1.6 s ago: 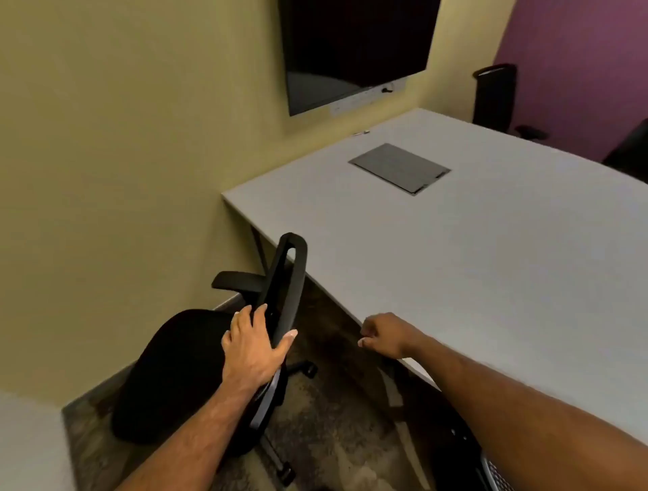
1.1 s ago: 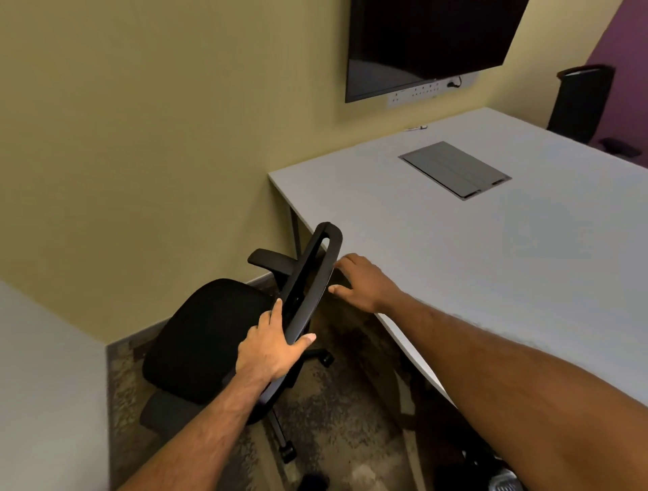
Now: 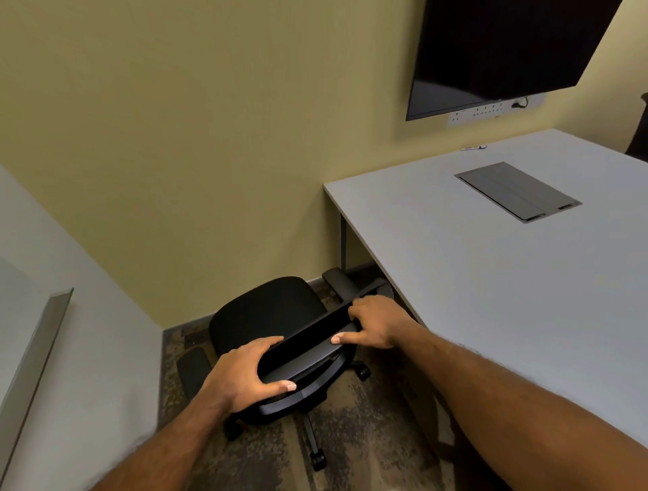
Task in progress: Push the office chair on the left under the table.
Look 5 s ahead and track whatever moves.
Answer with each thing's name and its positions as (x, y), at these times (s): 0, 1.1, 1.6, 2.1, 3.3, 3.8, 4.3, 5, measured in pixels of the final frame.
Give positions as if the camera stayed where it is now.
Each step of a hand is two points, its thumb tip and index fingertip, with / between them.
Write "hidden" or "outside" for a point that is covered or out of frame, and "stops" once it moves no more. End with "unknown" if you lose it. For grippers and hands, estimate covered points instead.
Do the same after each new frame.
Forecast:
black office chair with slotted top rail: (289, 349) (253, 346) (262, 329) (275, 302) (304, 253) (300, 226) (293, 214) (300, 213)
left hand: (298, 382)/(283, 332) (241, 392)/(253, 339) (228, 353)/(243, 315) (240, 301)/(256, 266) (274, 234)/(283, 218) (282, 210)/(295, 199) (279, 195)/(298, 187) (300, 201)/(312, 185)
right hand: (332, 337)/(362, 326) (300, 358)/(339, 365) (289, 353)/(327, 355) (287, 319)/(322, 328) (301, 267)/(334, 260) (297, 239)/(334, 234) (288, 224)/(324, 225) (309, 223)/(341, 227)

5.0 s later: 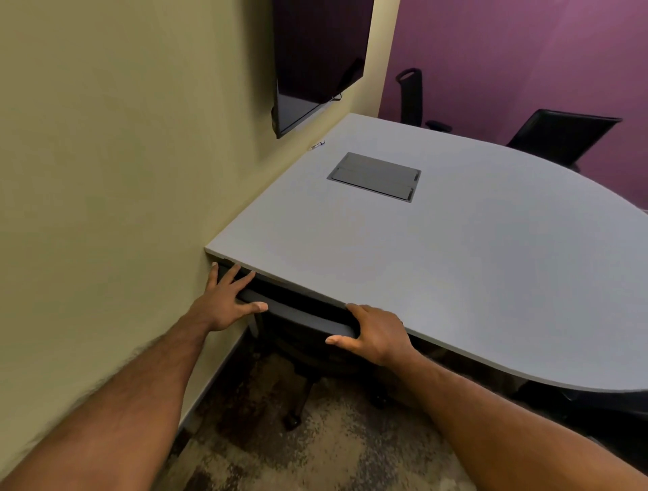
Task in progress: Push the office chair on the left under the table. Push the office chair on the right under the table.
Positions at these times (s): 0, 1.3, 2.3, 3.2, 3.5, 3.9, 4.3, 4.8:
black office chair with slotted top rail: (302, 329) (316, 320) (372, 341) stops
black office chair with slatted mesh back: (587, 420) (587, 420) (587, 420) outside outside outside outside outside
left hand: (265, 306)/(251, 271) (290, 297)/(292, 282) (506, 388)/(501, 352) outside outside outside outside outside
right hand: (327, 335)/(348, 309) (365, 323)/(365, 298) outside/(617, 453) outside outside outside outside outside

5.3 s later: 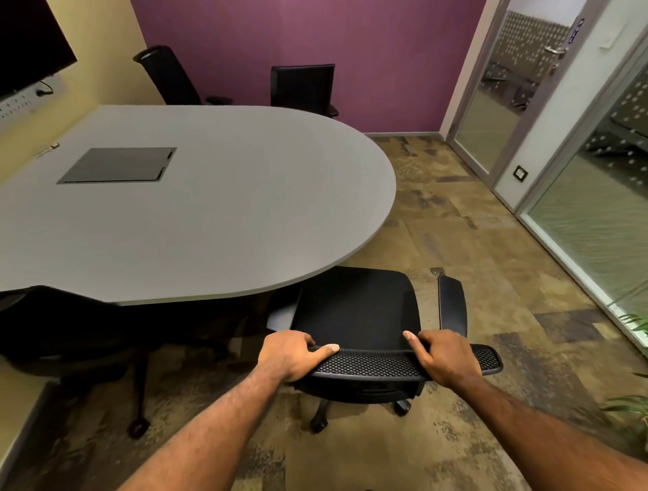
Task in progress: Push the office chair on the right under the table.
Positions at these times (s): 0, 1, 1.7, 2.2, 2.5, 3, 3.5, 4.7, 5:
black office chair with slatted mesh back: (364, 344) (327, 351) (302, 352) (298, 349) (295, 344) (293, 330) (284, 320) (278, 327) (292, 345)
left hand: (340, 345)/(314, 350) (314, 373)/(286, 391) (255, 353)/(245, 361) (237, 329)/(234, 338) (236, 318)/(234, 330) (242, 290)/(236, 289) (236, 272)/(226, 268) (246, 259)/(231, 254) (299, 254)/(286, 250)
right hand: (405, 332)/(425, 355) (388, 314)/(406, 334) (333, 305)/(355, 325) (328, 306)/(345, 322) (332, 289)/(347, 306) (335, 254)/(347, 271) (327, 236)/(335, 247) (313, 257)/(320, 253) (334, 254)/(349, 263)

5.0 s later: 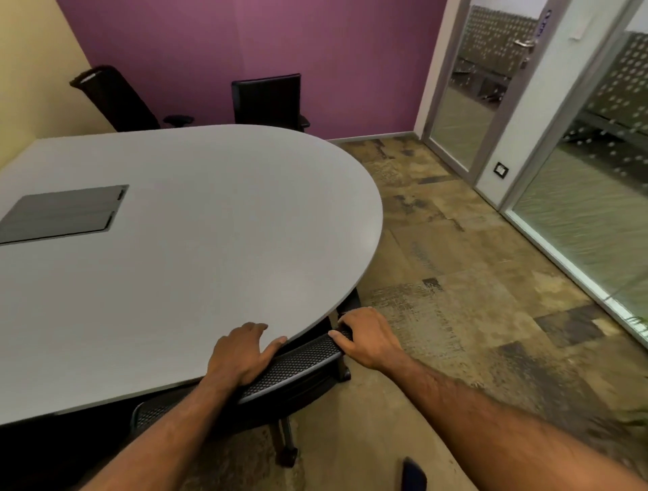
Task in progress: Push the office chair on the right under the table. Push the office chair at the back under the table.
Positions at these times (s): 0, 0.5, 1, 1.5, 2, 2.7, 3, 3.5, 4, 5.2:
black office chair with slotted top rail: (268, 102) (268, 102) (268, 102) (268, 102) (268, 102) (268, 102) (268, 102) (268, 102) (268, 102) (285, 100)
left hand: (285, 337)/(268, 324) (373, 283)/(344, 278) (391, 248)/(367, 248) (368, 204)/(347, 220) (365, 167)/(346, 179) (334, 133)/(330, 133) (314, 114)/(312, 113) (300, 83)/(294, 85) (294, 79)/(283, 74) (282, 74)/(277, 87)
right hand: (329, 330)/(349, 336) (418, 287)/(425, 284) (448, 244)/(450, 238) (415, 193)/(417, 188) (403, 159)/(404, 153) (383, 108)/(381, 114) (361, 99)/(362, 102) (327, 83)/(327, 86) (305, 73)/(298, 67) (298, 69)/(304, 75)

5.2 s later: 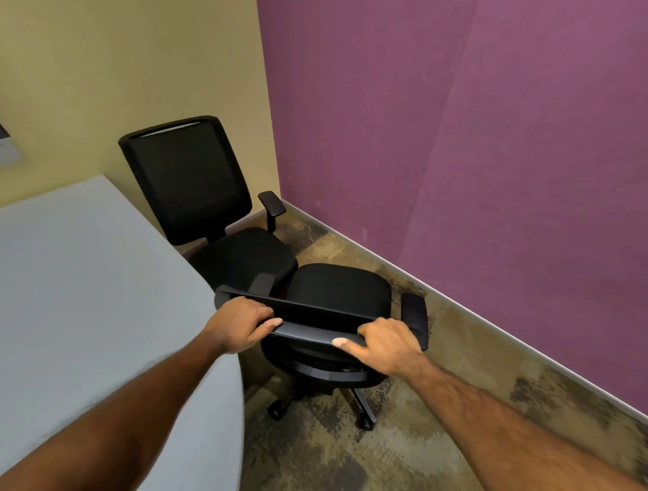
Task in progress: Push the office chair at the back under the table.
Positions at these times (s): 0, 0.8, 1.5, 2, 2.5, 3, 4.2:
black office chair with slotted top rail: (326, 329) (363, 337) (374, 336) (405, 363) (419, 392) (435, 426) (420, 445)
left hand: (281, 318)/(267, 327) (354, 342)/(318, 355) (381, 349)/(345, 370) (471, 393)/(431, 429) (512, 440)/(480, 487) outside outside
right hand: (334, 338)/(370, 347) (416, 353)/(444, 345) (448, 334)/(467, 343) (507, 339)/(528, 351) (547, 365)/(574, 372) (579, 394)/(602, 398) (516, 365)/(507, 361)

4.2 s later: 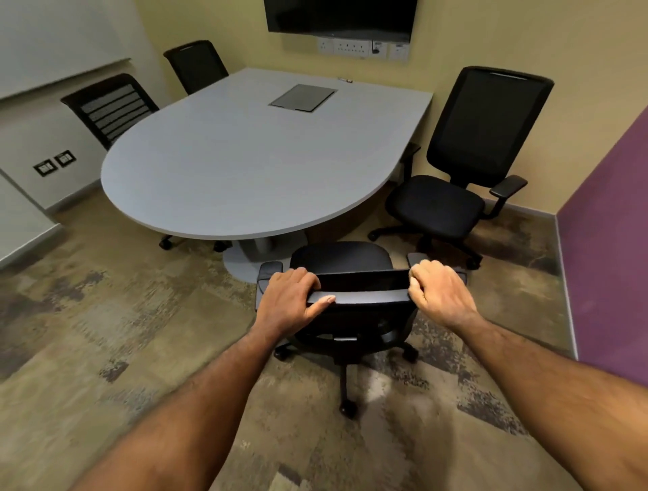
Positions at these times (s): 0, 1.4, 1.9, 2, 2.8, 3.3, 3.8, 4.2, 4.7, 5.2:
black office chair with slotted top rail: (349, 302) (349, 241) (374, 234) (378, 230) (405, 209) (408, 190) (413, 175) (421, 166) (430, 163) (430, 162)
left hand: (332, 293)/(314, 290) (363, 251)/(342, 225) (390, 241)/(366, 217) (392, 235)/(367, 214) (401, 197)/(368, 190) (408, 185)/(376, 180) (429, 170)/(391, 176) (437, 158)/(396, 165) (440, 155)/(404, 163) (440, 158)/(405, 165)
right hand: (413, 279)/(418, 284) (405, 207)/(403, 212) (422, 197)/(428, 202) (424, 194)/(428, 200) (431, 170)/(427, 177) (435, 159)/(430, 166) (443, 148)/(435, 152) (443, 137)/(433, 143) (444, 131)/(433, 139) (443, 134)/(436, 138)

